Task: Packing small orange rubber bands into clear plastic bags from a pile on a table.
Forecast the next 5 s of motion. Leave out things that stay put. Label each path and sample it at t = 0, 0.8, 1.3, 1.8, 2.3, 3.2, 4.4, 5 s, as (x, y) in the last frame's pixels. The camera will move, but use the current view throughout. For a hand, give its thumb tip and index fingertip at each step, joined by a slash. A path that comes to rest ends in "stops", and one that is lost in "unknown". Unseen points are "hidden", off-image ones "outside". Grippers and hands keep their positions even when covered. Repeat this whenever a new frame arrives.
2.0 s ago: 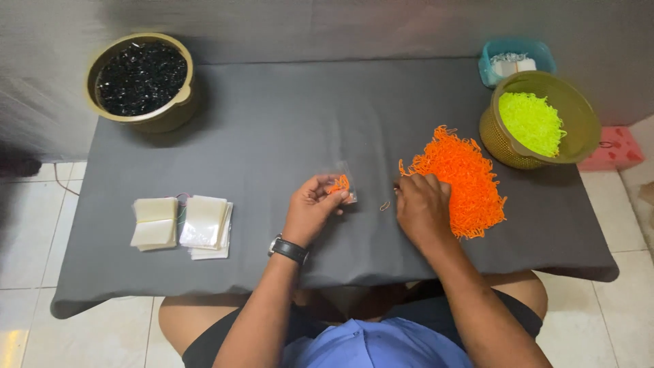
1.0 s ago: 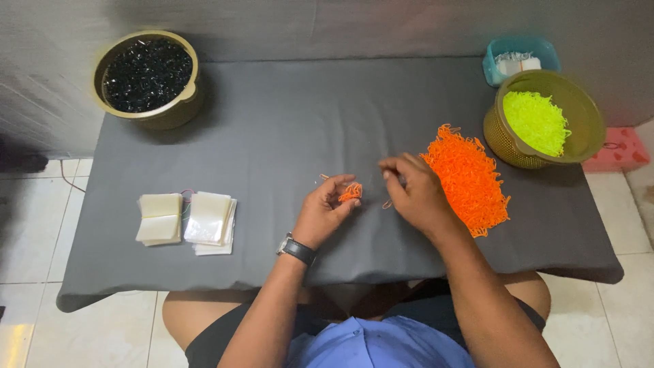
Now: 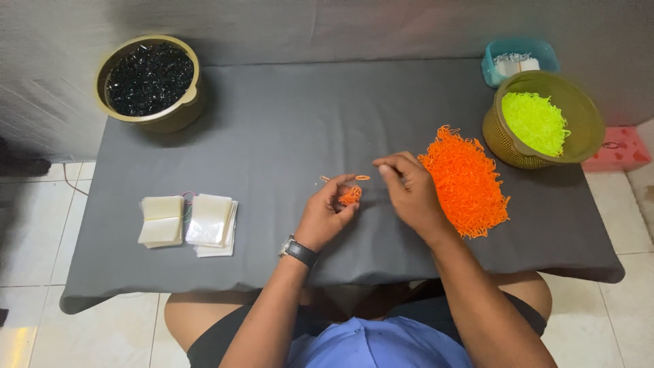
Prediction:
small clear plastic bag: (349, 194) (316, 188) (361, 197) (357, 205) (359, 199) (354, 190) stops
orange rubber band: (363, 178) (363, 178) (363, 178) (361, 195) hidden hidden hidden hidden
left hand: (355, 209)/(351, 176) (326, 200)/(317, 168) (367, 209)/(364, 174) (366, 215)/(364, 176) (365, 208)/(364, 176) (363, 203)/(350, 174) stops
right hand: (382, 168)/(373, 167) (331, 189)/(336, 190) (383, 194)/(383, 180) (365, 204)/(365, 199) (370, 202)/(365, 193) (407, 176)/(407, 171) (375, 170)/(367, 165) (429, 186)/(428, 184)

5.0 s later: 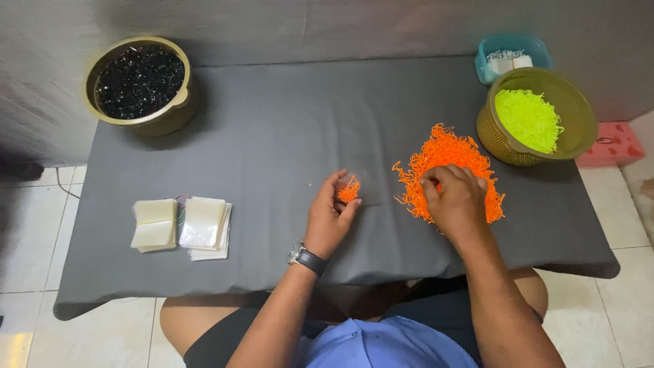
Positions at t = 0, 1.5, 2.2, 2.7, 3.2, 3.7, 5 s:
left hand: (358, 203)/(343, 173) (357, 201)/(342, 171) (360, 204)/(346, 172) (360, 199)/(351, 177) (358, 194)/(350, 189) (357, 195)/(356, 189) (361, 209)/(357, 184)
right hand: (424, 183)/(423, 181) (430, 180)/(431, 177) (365, 170)/(358, 166) (364, 182)/(354, 171) (366, 197)/(367, 179) (363, 198)/(362, 190) (391, 179)/(376, 173)

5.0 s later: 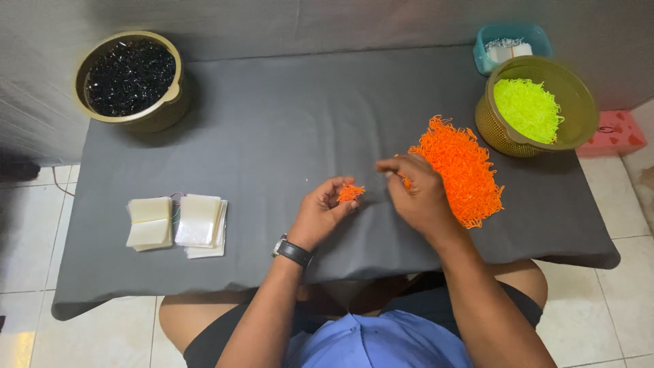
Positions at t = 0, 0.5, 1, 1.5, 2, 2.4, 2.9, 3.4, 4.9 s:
right hand: (389, 174)/(373, 168) (425, 180)/(424, 174) (361, 183)/(358, 175) (404, 185)/(413, 161) (401, 180)/(399, 172) (364, 183)/(356, 180) (372, 187)/(357, 182) (381, 177)/(366, 162) (359, 177)/(351, 161)

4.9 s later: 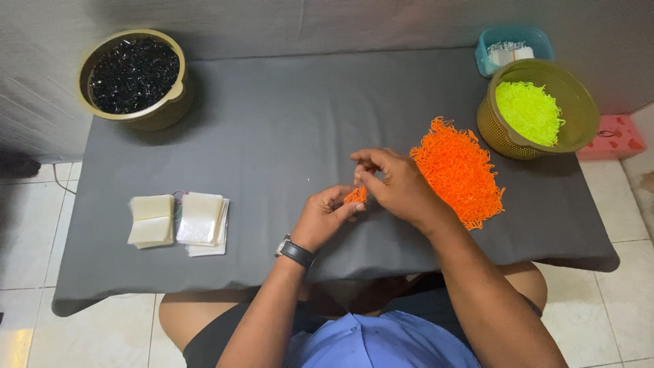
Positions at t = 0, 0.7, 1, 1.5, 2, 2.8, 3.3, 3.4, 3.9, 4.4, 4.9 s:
small clear plastic bag: (357, 194) (345, 187) (348, 190) (350, 192) (357, 189) (362, 194) (344, 178) (342, 177) (282, 117) (247, 76) (245, 70)
left hand: (364, 205)/(363, 190) (351, 191)/(350, 188) (357, 195)/(355, 193) (360, 204)/(356, 182) (361, 201)/(357, 192) (361, 203)/(360, 194) (347, 190)/(345, 180) (344, 189)/(342, 179) (282, 128)/(278, 122) (244, 90)/(230, 73) (262, 94)/(250, 82)
right hand: (361, 176)/(353, 160) (356, 188)/(351, 184) (360, 188)/(360, 183) (359, 195)/(359, 192) (397, 177)/(401, 162) (373, 180)/(371, 172) (387, 180)/(382, 169) (376, 195)/(371, 180) (358, 207)/(363, 182) stops

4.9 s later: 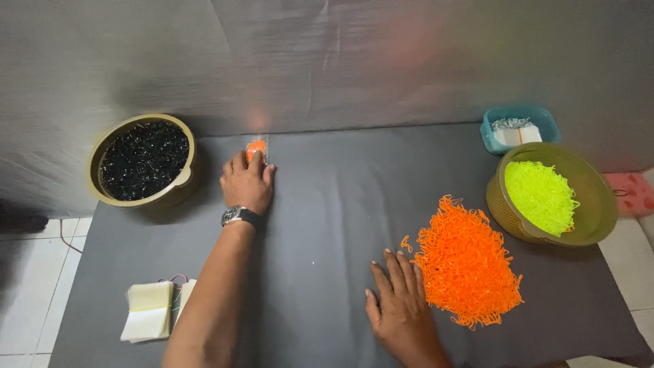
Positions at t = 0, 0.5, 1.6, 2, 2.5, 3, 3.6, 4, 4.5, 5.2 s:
small clear plastic bag: hidden hidden (201, 301) (183, 326) (356, 338) (359, 346) (371, 338) (379, 300) (356, 262) (346, 265)
left hand: (272, 168)/(260, 157) (273, 173)/(250, 151) (215, 318)/(209, 310) (182, 316)/(181, 315) (346, 334)/(349, 330) (348, 343)/(350, 339) (365, 353)/(351, 298) (370, 316)/(367, 283) (358, 271)/(347, 242) (358, 279)/(342, 250)
right hand: (369, 292)/(372, 265) (370, 293)/(374, 267) (401, 290)/(413, 264) (449, 291)/(447, 279) (367, 328)/(370, 328) (375, 342)/(383, 342) (384, 343)/(365, 338) (408, 304)/(406, 289) (448, 275)/(446, 278) (430, 267)/(441, 251)

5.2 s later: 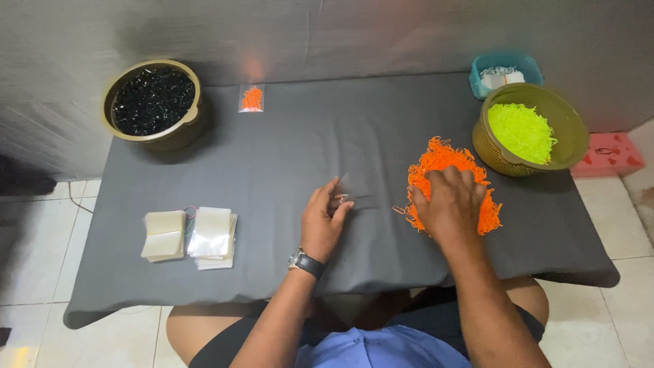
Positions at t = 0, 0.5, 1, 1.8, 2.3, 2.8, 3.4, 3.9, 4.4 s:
right hand: (416, 192)/(427, 179) (428, 196)/(431, 188) (422, 190)/(422, 186) (365, 181)/(359, 178) (393, 178)/(397, 171) (427, 188)/(427, 186) (367, 173)/(363, 170) (430, 197)/(432, 190) (397, 180)/(398, 178)

